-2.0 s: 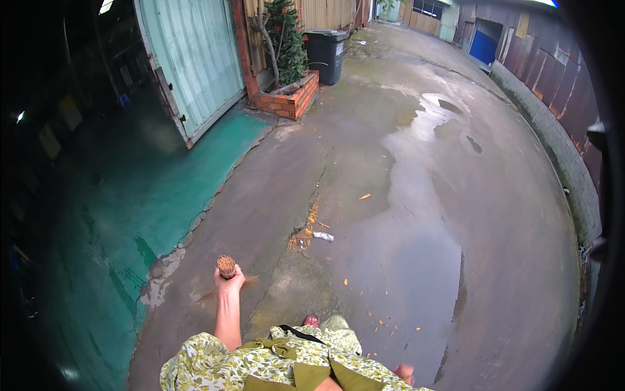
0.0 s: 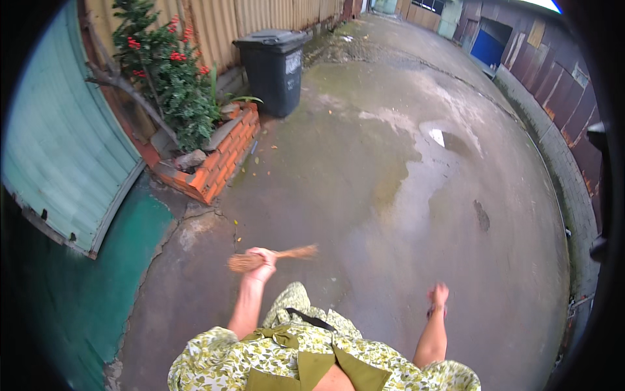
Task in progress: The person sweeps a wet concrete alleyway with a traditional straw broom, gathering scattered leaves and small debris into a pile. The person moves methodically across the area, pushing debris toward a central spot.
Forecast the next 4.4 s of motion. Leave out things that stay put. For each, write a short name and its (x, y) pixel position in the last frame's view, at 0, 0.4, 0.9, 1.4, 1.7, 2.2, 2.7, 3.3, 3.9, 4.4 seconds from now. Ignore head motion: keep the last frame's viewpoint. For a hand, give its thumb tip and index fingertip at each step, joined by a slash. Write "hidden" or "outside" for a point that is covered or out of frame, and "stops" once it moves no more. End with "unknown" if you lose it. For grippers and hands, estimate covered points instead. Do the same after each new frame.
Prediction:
straw broom: (275, 255) (280, 185) (326, 122) (326, 101) (311, 98) (302, 90) (301, 93) (311, 94) (304, 101) (300, 111)
blue plastic straw: hidden (263, 148) (263, 148) (263, 148) (263, 148) (263, 148) (263, 148) (263, 148) (263, 148) (275, 170)
left hand: (265, 248)/(271, 247) (271, 178)/(272, 179) (325, 126)/(327, 132) (328, 107)/(328, 109) (319, 104)/(308, 108) (313, 92)/(314, 94) (312, 94)/(313, 96) (325, 87)/(325, 90) (316, 93)/(316, 94) (310, 98)/(311, 99)
right hand: (445, 289)/(443, 287) (403, 238)/(401, 237) (408, 222)/(407, 226) (362, 86)/(361, 88) (343, 87)/(342, 89) (326, 81)/(330, 86) (319, 92)/(320, 92) (337, 85)/(336, 87) (330, 87)/(327, 89) (324, 88)/(322, 92)

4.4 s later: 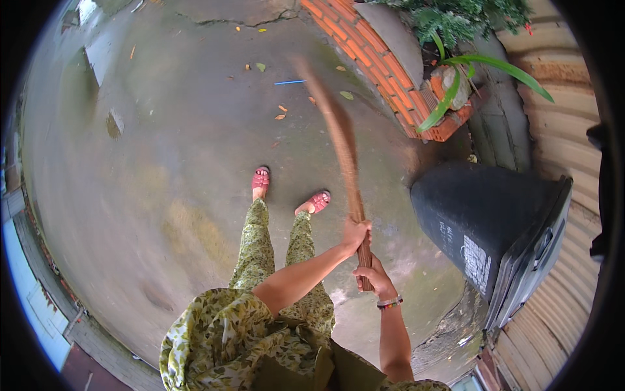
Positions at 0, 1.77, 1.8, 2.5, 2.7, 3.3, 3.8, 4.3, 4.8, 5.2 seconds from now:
straw broom: (349, 174) (301, 183) (308, 170) (214, 85) (287, 93) (260, 75) (216, 81) (226, 52) (153, 78) (129, 109)
blue plastic straw: (290, 82) (101, 121) stops
left hand: (371, 221)/(367, 222) (304, 222)/(303, 221) (311, 214)/(310, 214) (249, 130)/(247, 130) (300, 136)/(297, 139) (279, 129)/(277, 132) (243, 108)/(242, 111) (242, 74)/(239, 79) (172, 113)/(172, 115) (146, 131)/(146, 134)
right hand: (356, 266)/(358, 255) (266, 227)/(267, 230) (272, 216)/(274, 218) (223, 177)/(230, 172) (253, 164)/(257, 166) (238, 170)/(247, 166) (214, 138)/(219, 139) (206, 104)/(210, 104) (146, 148)/(149, 149) (122, 161)/(123, 162)

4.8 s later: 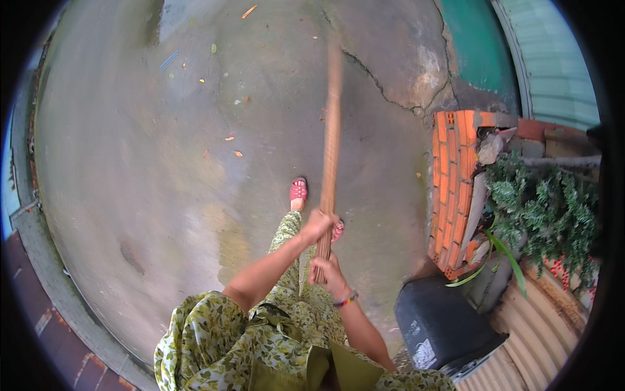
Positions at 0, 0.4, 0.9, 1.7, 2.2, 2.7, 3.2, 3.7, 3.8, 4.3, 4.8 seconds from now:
straw broom: (331, 156) (272, 155) (354, 142) outside (222, 9) outside outside outside outside outside outside
flat orange-tan stick: (249, 12) (249, 12) (249, 12) (249, 12) (244, 14) (196, 21) stops
left hand: (337, 219)/(335, 219) (282, 196)/(281, 199) (356, 188)/(352, 193) (268, 22)/(267, 28) (230, 32)/(229, 35) outside outside outside outside outside outside
right hand: (314, 257)/(316, 258) (256, 231)/(258, 235) (317, 209)/(319, 215) (249, 45)/(252, 48) (197, 44)/(198, 45) outside outside outside outside outside outside

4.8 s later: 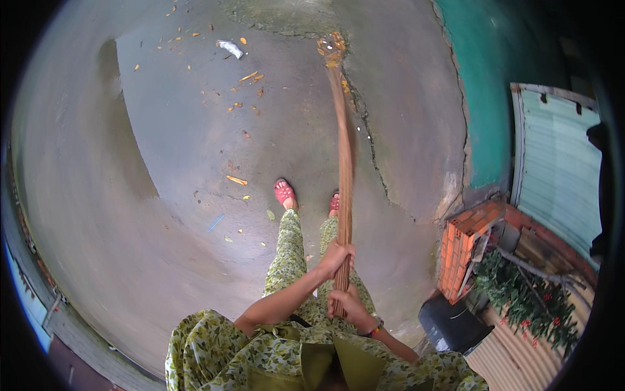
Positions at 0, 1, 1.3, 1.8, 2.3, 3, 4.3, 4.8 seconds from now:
straw broom: (345, 181) (329, 112) (331, 118) (331, 103) (339, 100) (352, 58) (324, 65) (344, 79)
cluster of dry orange leaves: (333, 49) (327, 34) (305, 35) (285, 26) outside outside stops
left hand: (355, 249)/(352, 246) (333, 154)/(330, 155) (355, 171)/(353, 172) (358, 161)/(355, 161) (370, 159)/(367, 161) (371, 97)/(370, 99) (373, 112)/(362, 110) (380, 126)/(366, 127)
right hand: (331, 290)/(332, 288) (308, 188)/(309, 190) (341, 212)/(343, 215) (346, 202)/(349, 207) (365, 200)/(369, 203) (363, 125)/(367, 130) (391, 153)/(393, 153) (391, 161)/(396, 164)

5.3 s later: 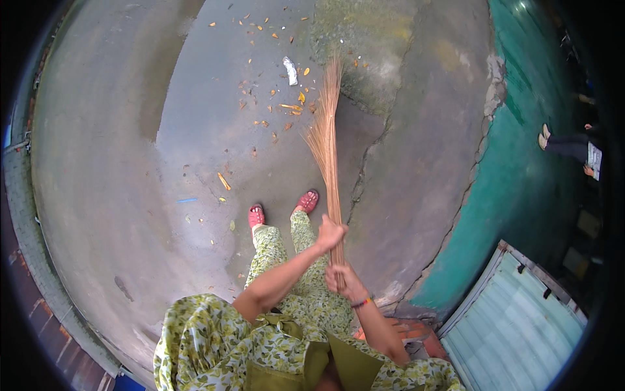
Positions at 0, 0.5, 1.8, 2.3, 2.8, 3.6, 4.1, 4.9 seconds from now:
straw broom: (329, 176) (272, 133) (290, 149) (247, 69) (195, 178) (219, 114) (239, 217) (280, 302)
crumpled white wrapper: (290, 70) (266, 43) (214, 29) stops
cluster of dry orange leaves: (295, 106) (265, 72) (225, 59) (230, 46) stops
left hand: (344, 228)/(335, 223) (284, 174)/(282, 176) (285, 198)/(284, 200) (257, 123)/(256, 127) (251, 178)/(248, 182) (270, 98)/(270, 107) (259, 190)/(264, 196) (280, 283)/(280, 282)
right hand: (327, 267)/(331, 270) (265, 209)/(267, 213) (239, 214)/(240, 218) (219, 155)/(222, 157) (270, 196)/(275, 194) (298, 116)/(304, 113) (260, 197)/(262, 194) (257, 267)/(263, 262)

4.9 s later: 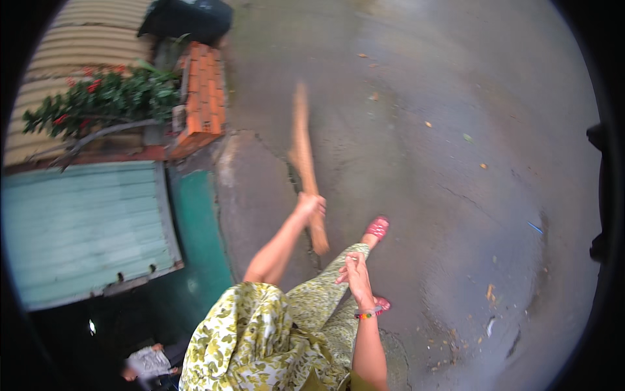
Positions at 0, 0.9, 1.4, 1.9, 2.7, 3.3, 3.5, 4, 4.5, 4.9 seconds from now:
straw broom: (307, 171) (350, 129) (373, 102) (471, 107) (505, 145) (519, 73) (528, 128) (558, 282) (535, 257) (559, 292)
blue plastic straw: (535, 228) (535, 228) (535, 228) (535, 228) (535, 228) (535, 228) (535, 228) (535, 228) (535, 228) (544, 279)
left hand: (323, 200)/(324, 200) (342, 182)/(337, 158) (383, 131)/(366, 117) (430, 126)/(436, 118) (484, 167)/(488, 144) (511, 84)/(510, 85) (518, 153)/(516, 145) (549, 281)/(552, 269) (508, 273)/(507, 270) (538, 305)/(538, 291)
right hand: (351, 260)/(349, 259) (463, 290)/(462, 289) (455, 302)/(455, 302) (497, 236)/(494, 242) (383, 321)/(378, 324) (422, 332)/(419, 331) (411, 350)/(407, 350) (538, 280)/(532, 268) (519, 281)/(516, 285) (538, 290)/(536, 291)

